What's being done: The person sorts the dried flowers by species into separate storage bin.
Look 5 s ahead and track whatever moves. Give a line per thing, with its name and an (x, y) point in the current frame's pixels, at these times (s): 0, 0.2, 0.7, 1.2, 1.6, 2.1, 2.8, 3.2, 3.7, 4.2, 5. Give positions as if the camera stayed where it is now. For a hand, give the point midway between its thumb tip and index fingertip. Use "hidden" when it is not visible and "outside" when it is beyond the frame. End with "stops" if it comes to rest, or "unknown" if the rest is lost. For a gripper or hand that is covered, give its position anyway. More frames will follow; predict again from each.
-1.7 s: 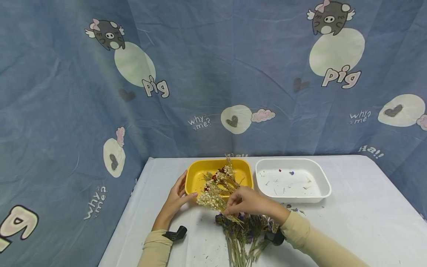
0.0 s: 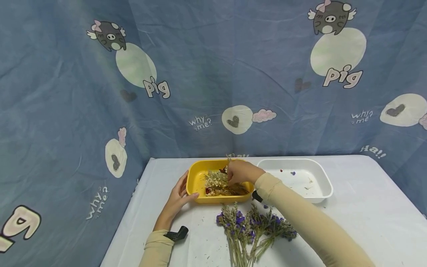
purple dried flower bunch: (232, 226) (232, 226) (232, 226) (232, 226) (232, 226) (232, 226) (233, 226) (234, 227) (231, 227) (226, 223) (238, 207)
left hand: (188, 181) (188, 181) (188, 180) (187, 181) (180, 178) (189, 202) (230, 236) (231, 236) (228, 235) (222, 227) (231, 214)
right hand: (225, 181) (224, 181) (223, 184) (225, 175) (254, 163) (302, 164) (315, 180) stops

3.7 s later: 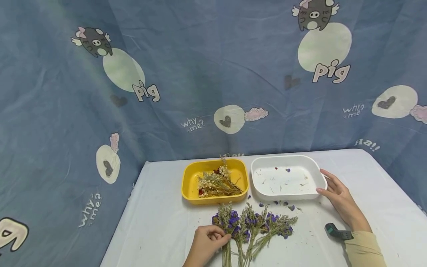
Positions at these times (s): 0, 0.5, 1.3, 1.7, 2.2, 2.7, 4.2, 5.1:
purple dried flower bunch: (227, 227) (222, 223) (232, 207) (240, 195) (246, 189) (254, 182) (275, 172) (277, 178)
left hand: (224, 235) (217, 227) (225, 215) (232, 202) (236, 195) (246, 186) (266, 174) (266, 177)

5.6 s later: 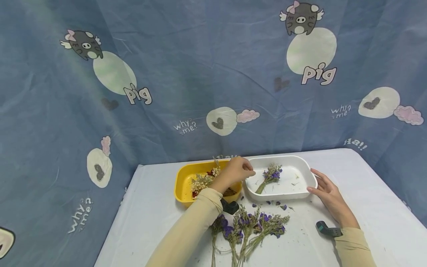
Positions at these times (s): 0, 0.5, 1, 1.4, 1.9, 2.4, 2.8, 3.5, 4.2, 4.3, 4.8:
purple dried flower bunch: (216, 229) (216, 229) (216, 229) (216, 229) (215, 228) (215, 228) (216, 225) (217, 227) (218, 227) (218, 226) (218, 220)
left hand: (247, 173) (233, 178) (218, 199) (211, 210) (208, 233) (208, 232) (208, 226) (210, 232) (210, 228) (210, 227) (210, 221)

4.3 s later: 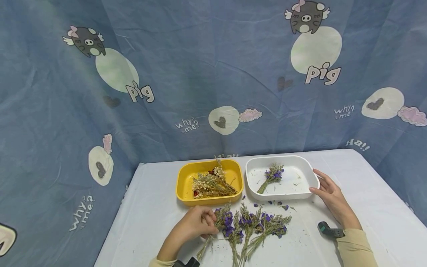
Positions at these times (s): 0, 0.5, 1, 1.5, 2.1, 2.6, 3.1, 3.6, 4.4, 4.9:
purple dried flower bunch: (220, 225) (221, 219) (226, 211) (233, 201) (246, 184) (257, 173) (263, 172) (267, 173) stops
left hand: (212, 226) (212, 221) (218, 213) (226, 202) (238, 186) (249, 176) (255, 173) (259, 172) (259, 174) (258, 170)

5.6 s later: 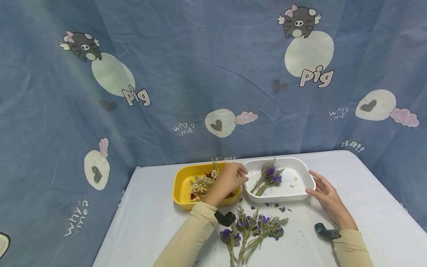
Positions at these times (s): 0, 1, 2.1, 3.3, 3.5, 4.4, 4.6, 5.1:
purple dried flower bunch: (230, 243) (231, 242) (228, 240) (222, 232) (221, 232) (223, 230) (224, 228) (232, 216)
left hand: (241, 176) (222, 244) (221, 248) (214, 239) (215, 238) (217, 236) (217, 234) (226, 221)

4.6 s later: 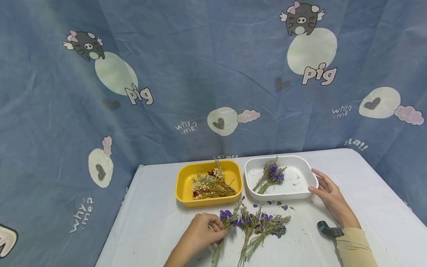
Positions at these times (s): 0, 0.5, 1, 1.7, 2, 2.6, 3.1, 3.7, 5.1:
purple dried flower bunch: (226, 225) (234, 214) (249, 201) (259, 183) (266, 177) (275, 178) (280, 181) (281, 183) (282, 188)
left hand: (220, 232) (229, 219) (241, 206) (251, 188) (257, 182) (265, 180) (270, 182) (270, 184) (247, 192)

